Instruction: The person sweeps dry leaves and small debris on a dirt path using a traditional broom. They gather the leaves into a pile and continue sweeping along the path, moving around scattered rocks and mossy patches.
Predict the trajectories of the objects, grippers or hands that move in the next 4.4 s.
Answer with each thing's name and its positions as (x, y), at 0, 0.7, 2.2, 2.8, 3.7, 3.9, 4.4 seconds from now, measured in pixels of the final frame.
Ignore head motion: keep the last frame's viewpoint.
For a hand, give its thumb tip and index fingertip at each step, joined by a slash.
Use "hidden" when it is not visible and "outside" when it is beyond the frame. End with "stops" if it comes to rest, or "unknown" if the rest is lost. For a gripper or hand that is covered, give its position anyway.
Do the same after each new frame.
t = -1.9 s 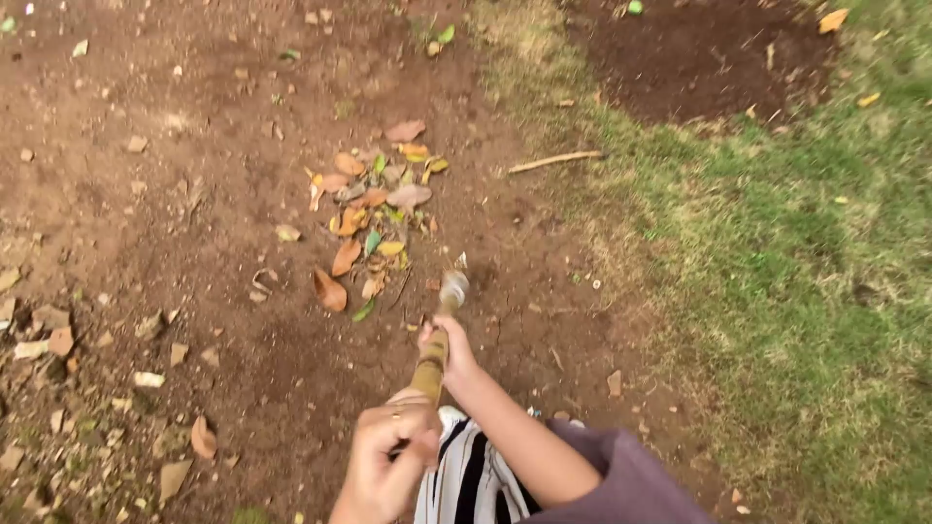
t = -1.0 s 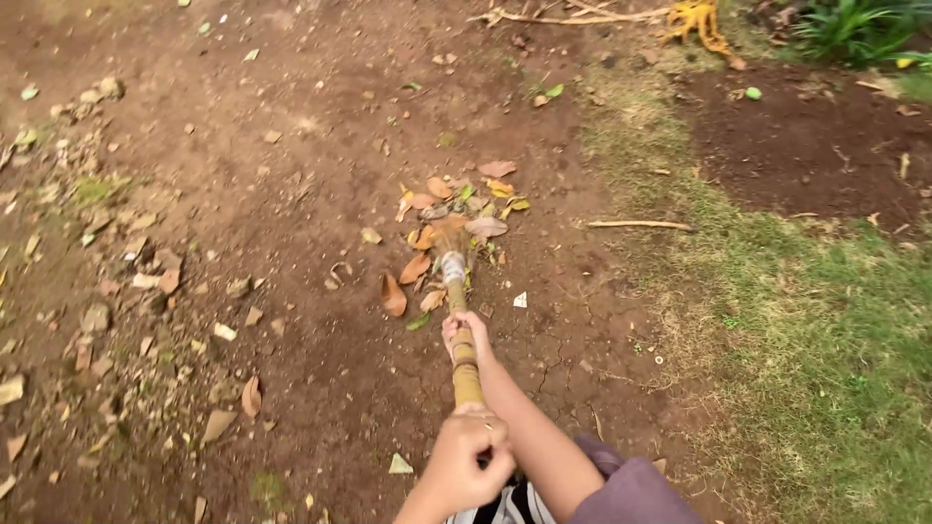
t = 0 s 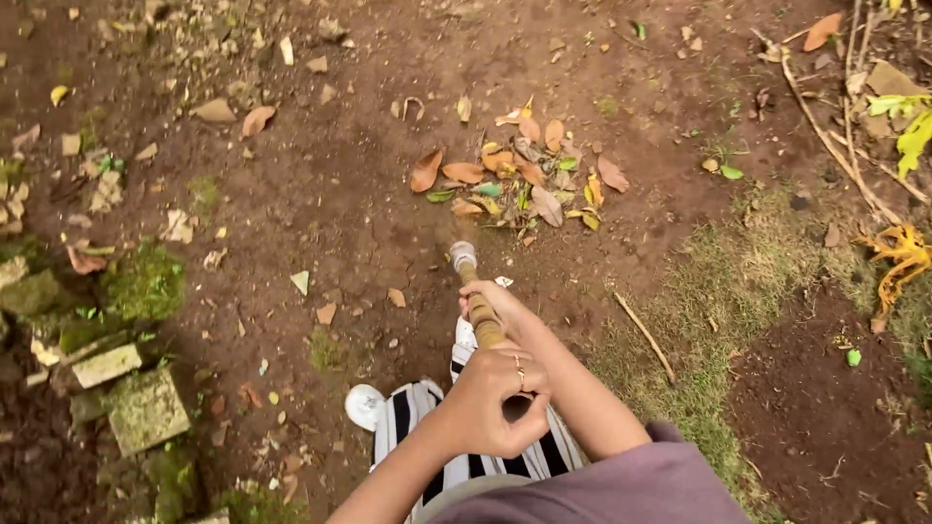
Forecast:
bamboo-handled broom: (475, 291) (374, 347) (350, 154) (48, 64) (64, 36) (113, 39) (64, 13)
pile of dry leaves: (517, 178) (517, 178) (449, 98) (342, 28) stops
oval orange-brown leaf: (258, 121) (258, 121) (258, 121) (258, 121) (258, 121) outside outside
left hand: (539, 395)/(531, 410) (291, 468)/(294, 492) (284, 158)/(267, 173) (20, 92)/outside (31, 54)/(24, 63) (25, 56)/(21, 69) outside
right hand: (460, 291)/(465, 292) (384, 336)/(391, 329) (377, 170)/(380, 176) (102, 116)/(113, 122) (110, 79)/(117, 89) (159, 82)/(167, 91) (100, 65)/(128, 73)

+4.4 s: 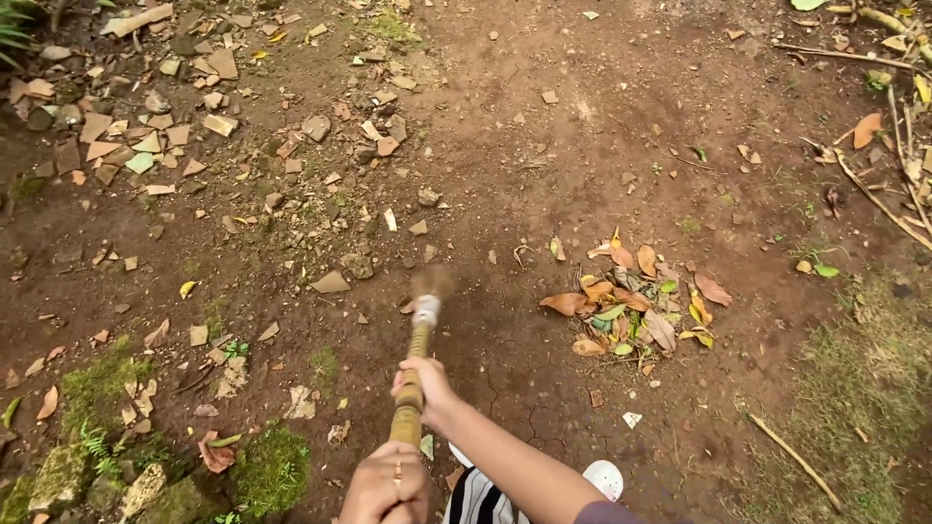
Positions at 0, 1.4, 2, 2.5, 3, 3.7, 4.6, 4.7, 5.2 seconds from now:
bamboo-handled broom: (417, 357) (616, 335) (706, 418) (836, 442) (755, 381) (800, 454) outside outside outside
pile of dry leaves: (629, 303) (700, 312) (760, 337) (761, 332) (730, 334) stops
oval orange-brown leaf: (411, 306) (652, 314) hidden hidden hidden hidden hidden hidden hidden
left hand: (420, 488)/(416, 515) (624, 421)/(619, 433) outside outside (888, 519)/(868, 523) outside outside outside outside
right hand: (399, 368)/(404, 358) (588, 333)/(590, 338) (690, 417)/(687, 425) (785, 429)/(763, 420) (710, 370)/(692, 368) (766, 446)/(735, 436) (910, 502)/(910, 510) (925, 510)/(931, 520) (894, 501)/(884, 504)

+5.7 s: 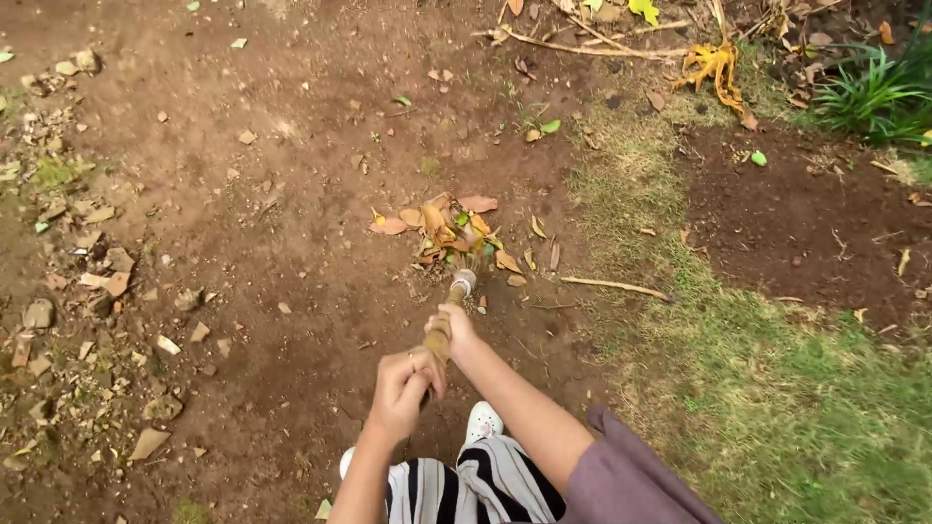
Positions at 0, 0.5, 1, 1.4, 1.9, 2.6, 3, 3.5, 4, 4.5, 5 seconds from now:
bamboo-handled broom: (449, 310) (528, 338) (513, 283) (528, 260) (569, 230) (586, 174) (692, 231) (703, 234) (687, 167) (679, 243) (642, 208)
pile of dry leaves: (449, 239) (468, 224) (476, 211) (446, 230) stops
thin wooden stick: (615, 285) (615, 285) (615, 285) (615, 285) (615, 285) (615, 285) (615, 285) (772, 165) (839, 116) (707, 166) (670, 137)
left hand: (429, 369)/(437, 397) (494, 366)/(507, 387) (498, 361)/(515, 384) (516, 283)/(527, 303) (548, 233)/(546, 226) (627, 186)/(624, 217) (659, 212)/(676, 236) (724, 225)/(737, 246) (763, 182)/(770, 212) (674, 235)/(693, 257) (717, 219)/(714, 235)
right hand: (436, 306)/(441, 307) (518, 327)/(517, 329) (493, 286)/(495, 288) (512, 267)/(512, 268) (552, 228)/(552, 232) (556, 195)/(550, 203) (651, 244)/(654, 250) (653, 246)/(654, 247) (634, 184)/(624, 189) (640, 256)/(641, 256) (592, 225)/(589, 236)

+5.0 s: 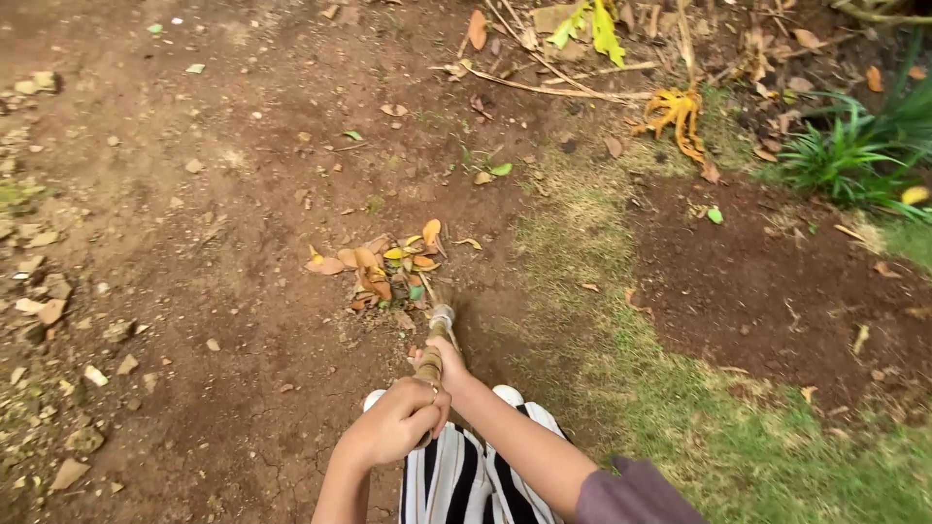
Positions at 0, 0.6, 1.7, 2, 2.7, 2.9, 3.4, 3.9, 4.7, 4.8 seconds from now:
bamboo-handled broom: (435, 346) (395, 367) (244, 330) (214, 281) (215, 281) (222, 286) (320, 242) (492, 122) (493, 48) (499, 60)
pile of dry leaves: (384, 272) (384, 272) (384, 272) (232, 215) (201, 226) (367, 251) stops
thin wooden stick: (431, 294) (395, 312) (255, 269) (210, 241) (172, 224) (388, 263) stops
left hand: (433, 414)/(425, 435) (364, 381)/(368, 424) (158, 343)/(169, 379) (124, 288)/(128, 326) (109, 313)/(132, 347) (59, 301)/(87, 328) (276, 256)/(286, 277) (476, 148)/(477, 138) (530, 41)/(522, 37) (525, 59)/(516, 54)
right hand: (422, 337)/(422, 346) (391, 350)/(396, 356) (268, 327)/(279, 332) (239, 285)/(248, 287) (249, 291)/(258, 291) (267, 280)/(272, 281) (351, 253)/(359, 263) (487, 144)/(485, 150) (483, 82)/(481, 97) (490, 90)/(490, 101)

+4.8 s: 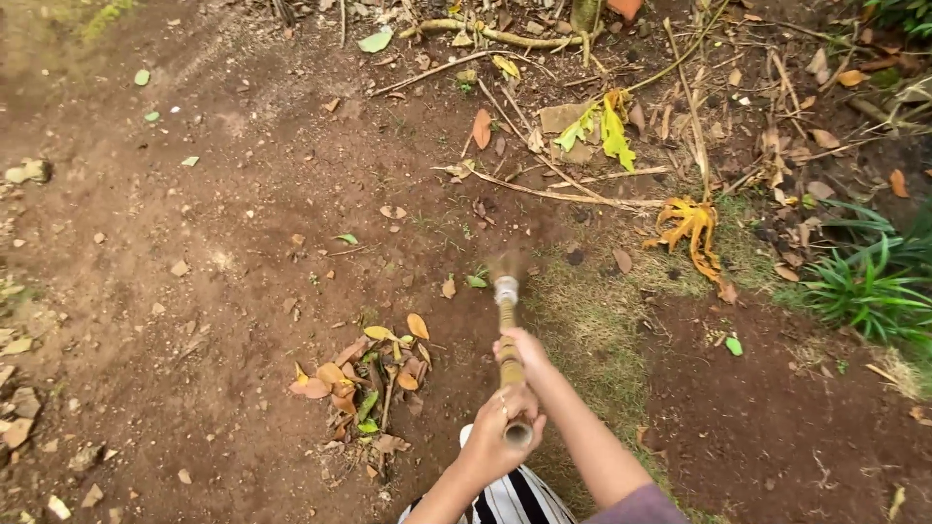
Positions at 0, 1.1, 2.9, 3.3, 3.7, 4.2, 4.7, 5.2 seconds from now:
bamboo-handled broom: (508, 338) (513, 329) outside outside outside outside outside outside
left hand: (540, 417)/(530, 423) (529, 388)/(515, 380) unknown
right hand: (497, 329)/(498, 334) (504, 320)/(504, 328) outside outside outside outside outside outside

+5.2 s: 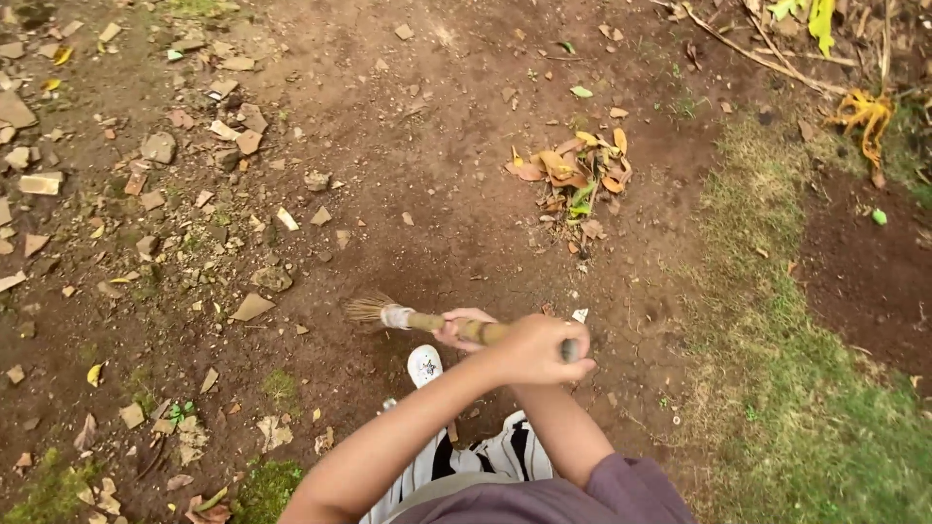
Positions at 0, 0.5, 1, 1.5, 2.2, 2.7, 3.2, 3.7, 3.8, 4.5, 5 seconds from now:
bamboo-handled broom: (444, 326) (536, 265) (502, 306) (513, 293) (431, 334) (430, 360) (332, 498) outside outside outside outside
left hand: (590, 369)/(579, 358) (588, 323)/(581, 316) (639, 347)/(622, 354) (617, 380)/(610, 376) (478, 382)/(478, 390) (478, 369)/(479, 374) outside outside outside outside outside
right hand: (444, 317)/(438, 322) (526, 254)/(526, 260) (518, 322)/(504, 293) (514, 289)/(512, 293) (447, 311)/(456, 317) (451, 345)/(455, 349) (348, 452)/(354, 443) outside outside outside outside

